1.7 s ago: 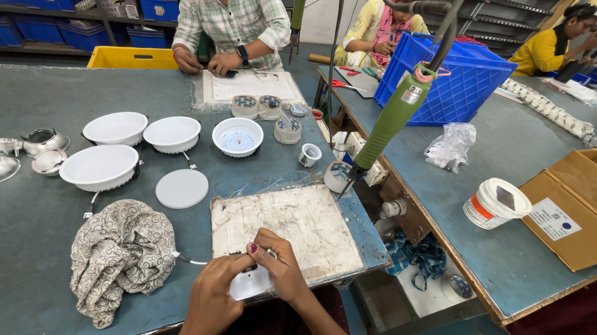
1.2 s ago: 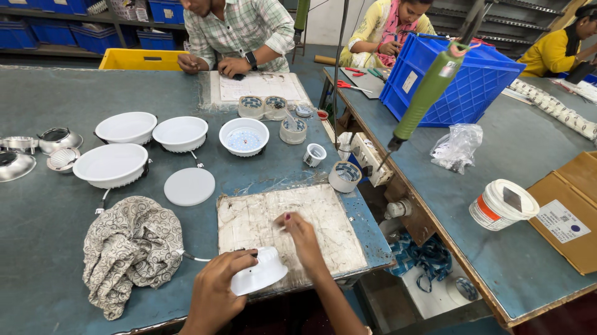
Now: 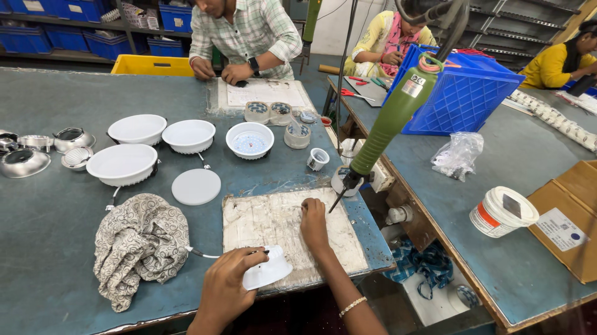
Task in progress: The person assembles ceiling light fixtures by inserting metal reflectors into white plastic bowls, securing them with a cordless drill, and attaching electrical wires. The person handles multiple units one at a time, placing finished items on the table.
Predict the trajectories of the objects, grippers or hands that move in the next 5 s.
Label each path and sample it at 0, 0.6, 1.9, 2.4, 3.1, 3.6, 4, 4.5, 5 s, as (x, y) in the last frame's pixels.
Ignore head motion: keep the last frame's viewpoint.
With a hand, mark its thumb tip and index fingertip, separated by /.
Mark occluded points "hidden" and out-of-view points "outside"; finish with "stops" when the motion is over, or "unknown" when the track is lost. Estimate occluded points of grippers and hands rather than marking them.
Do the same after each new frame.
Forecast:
green electric screwdriver: (394, 116) (394, 116) (394, 116) (395, 114) (358, 242) (343, 228) (333, 228) (338, 225) (350, 196)
left hand: (252, 277)/(262, 255) (255, 279)/(273, 255) (263, 284)/(282, 263) (260, 280)/(273, 261) (266, 269)/(265, 251) (275, 267)/(269, 249) (269, 265)/(271, 248) (274, 265)/(273, 246) (265, 282)/(276, 266)
right hand: (304, 210)/(303, 206) (296, 255)/(291, 251) (283, 276)/(290, 271) (417, 110)/(403, 100) (475, 247)/(382, 213) (458, 235)/(366, 213) (452, 229)/(360, 216) (449, 231)/(361, 216) (450, 209)/(378, 184)

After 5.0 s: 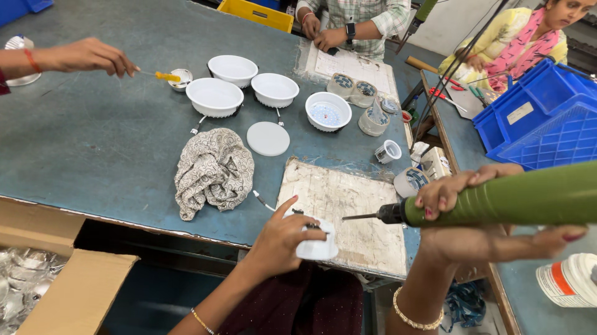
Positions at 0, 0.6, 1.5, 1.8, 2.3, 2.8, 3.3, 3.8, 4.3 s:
white round light housing with wire: (314, 240) (311, 253) (310, 250) (309, 250) (313, 242) (317, 234) (323, 237) (326, 235) (329, 221)
green electric screwdriver: (504, 198) (467, 176) (468, 171) (462, 170) (504, 197) (484, 240) (481, 230) (475, 246) (406, 219)
left hand: (305, 247)/(323, 237) (314, 262)/(330, 269) (306, 263)/(330, 267) (309, 264)/(329, 268) (310, 250)/(323, 242) (318, 235)/(323, 218) (318, 238)/(331, 220) (326, 238)/(336, 218) (321, 222)/(344, 196)
right hand: (564, 255)/(470, 198) (518, 209)/(428, 185) (517, 201)/(427, 176) (513, 198)/(422, 180) (573, 244)/(484, 198) (569, 311)/(461, 234) (539, 283)/(450, 217) (523, 306)/(434, 231) (481, 205)/(430, 180)

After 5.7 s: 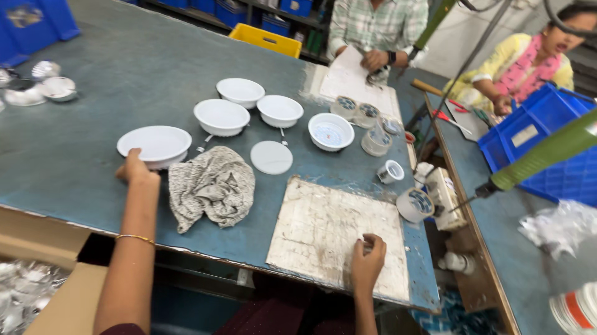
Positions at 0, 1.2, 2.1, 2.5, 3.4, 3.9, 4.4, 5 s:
white round light housing with LED board: (330, 131) (330, 131) (330, 131) (330, 131) (330, 131) (330, 131) (322, 221) (329, 248)
frosted round diffuser disc: (271, 157) (271, 157) (271, 157) (280, 158) (348, 284) (358, 285) (362, 289) (326, 278)
left hand: (137, 141)/(123, 154) (317, 156)/(316, 129) (274, 198)/(291, 181) (281, 181)/(282, 131) (335, 290)/(338, 270) (312, 236)/(298, 203) (307, 201)/(310, 191) (306, 252)/(307, 246)
right hand: (361, 241)/(366, 236) (340, 226)/(348, 214) (349, 225)/(351, 224) (352, 225)/(352, 224) (354, 299)/(363, 279) (380, 305)/(380, 294) (385, 317)/(386, 305) (347, 298)/(346, 289)

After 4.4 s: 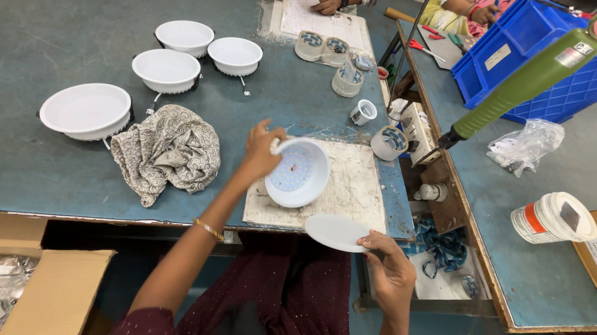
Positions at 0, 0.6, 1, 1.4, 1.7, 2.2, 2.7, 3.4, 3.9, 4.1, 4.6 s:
white round light housing with LED board: (298, 172) (304, 198) (302, 202) (297, 193) (293, 191) (292, 192) (292, 191) (280, 192) (298, 204) (300, 218) (313, 213)
frosted round diffuser disc: (339, 233) (304, 228) (304, 222) (297, 212) (292, 206) (294, 198) (294, 196) (282, 196) (298, 219) hidden hidden
left hand: (279, 154)/(281, 143) (282, 205)/(282, 199) (295, 215)/(308, 184) (305, 212)/(303, 173) (299, 198)/(293, 165) (293, 190)/(292, 163) (293, 190)/(294, 166) (276, 182)/(273, 159) (283, 212)/(291, 186) (293, 222)/(306, 194) (296, 221)/(315, 187)
right hand: (364, 252)/(365, 242) (328, 241)/(326, 234) (321, 228)/(319, 219) (300, 208)/(306, 194) (306, 210)/(309, 192) (308, 214)/(304, 201) (312, 204)/(311, 191) (289, 200)/(316, 185) (316, 223)/(333, 198) (307, 236)/(321, 206) (333, 190)/(324, 192)

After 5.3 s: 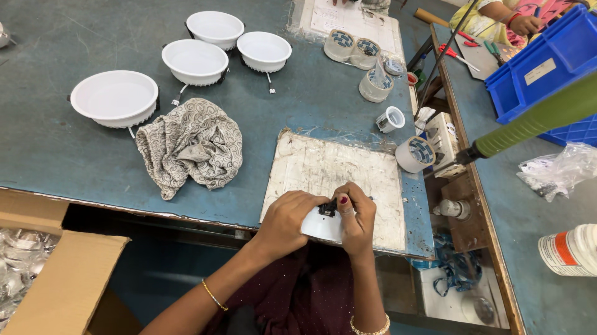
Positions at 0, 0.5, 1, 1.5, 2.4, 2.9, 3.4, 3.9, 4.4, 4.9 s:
green electric screwdriver: (536, 116) (536, 116) (536, 116) (536, 116) (536, 116) (536, 116) (536, 116) (536, 116) (494, 220) (477, 231)
white round light housing with LED board: (324, 223) (323, 238) (325, 234) (332, 234) (336, 231) (341, 230) (344, 228) stops
left hand: (307, 223)/(325, 201) (318, 237)/(333, 223) (329, 240)/(358, 246) (323, 233)/(350, 225) (333, 228)/(366, 219) (337, 222)/(370, 212) (337, 219)/(371, 209) (335, 218)/(371, 210) (332, 219)/(364, 206) (333, 216)/(366, 206)
right hand: (342, 193)/(335, 202) (343, 216)/(335, 218) (367, 175)/(357, 178) (376, 170)/(376, 168) (360, 232)/(358, 229) (369, 227)/(365, 225) (382, 219)/(381, 210) outside/(586, 113) outside/(554, 200) outside/(567, 204)

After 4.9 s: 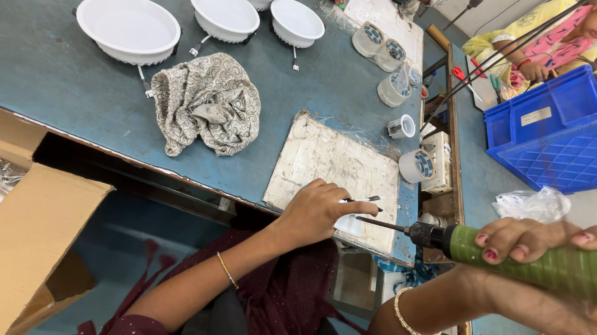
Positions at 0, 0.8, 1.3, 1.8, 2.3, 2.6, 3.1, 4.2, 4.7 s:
green electric screwdriver: (527, 261) (511, 251) (516, 249) (567, 216) outside stops
white round light housing with LED board: (345, 220) (347, 218) (346, 212) (338, 194) (332, 186) (330, 191) (334, 199) (338, 196) (328, 206)
left hand: (338, 209)/(376, 207) (342, 210)/(378, 206) (334, 207)/(371, 193) (328, 195)/(340, 167) (317, 166)/(309, 151) (315, 178)/(287, 147) (321, 197)/(359, 162) (321, 192)/(345, 168) (314, 199)/(343, 190)
right hand: outside/(562, 245) outside/(548, 245) (586, 330)/(522, 245) outside/(548, 186) (369, 207)/(390, 192) (346, 203)/(364, 185) (330, 207)/(346, 179) (367, 185)/(348, 185) (361, 183)/(347, 197)

